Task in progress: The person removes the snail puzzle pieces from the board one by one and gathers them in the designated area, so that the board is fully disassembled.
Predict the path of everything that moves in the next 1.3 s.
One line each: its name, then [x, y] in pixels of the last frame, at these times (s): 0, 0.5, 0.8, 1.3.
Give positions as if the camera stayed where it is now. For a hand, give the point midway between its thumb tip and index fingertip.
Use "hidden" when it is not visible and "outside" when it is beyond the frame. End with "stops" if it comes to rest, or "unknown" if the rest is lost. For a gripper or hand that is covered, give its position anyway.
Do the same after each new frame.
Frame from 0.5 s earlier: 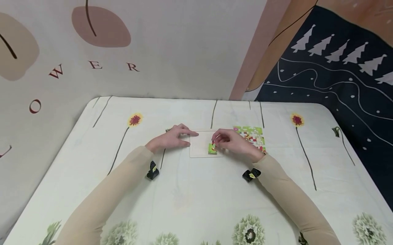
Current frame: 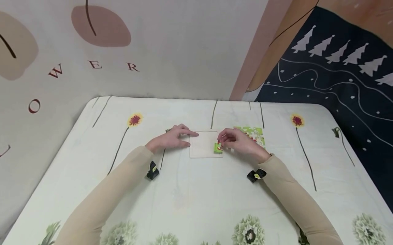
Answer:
green puzzle piece: [218, 148] [225, 148] [231, 148] [236, 149]
right hand: [216, 142] [223, 142] [228, 143] [232, 144]

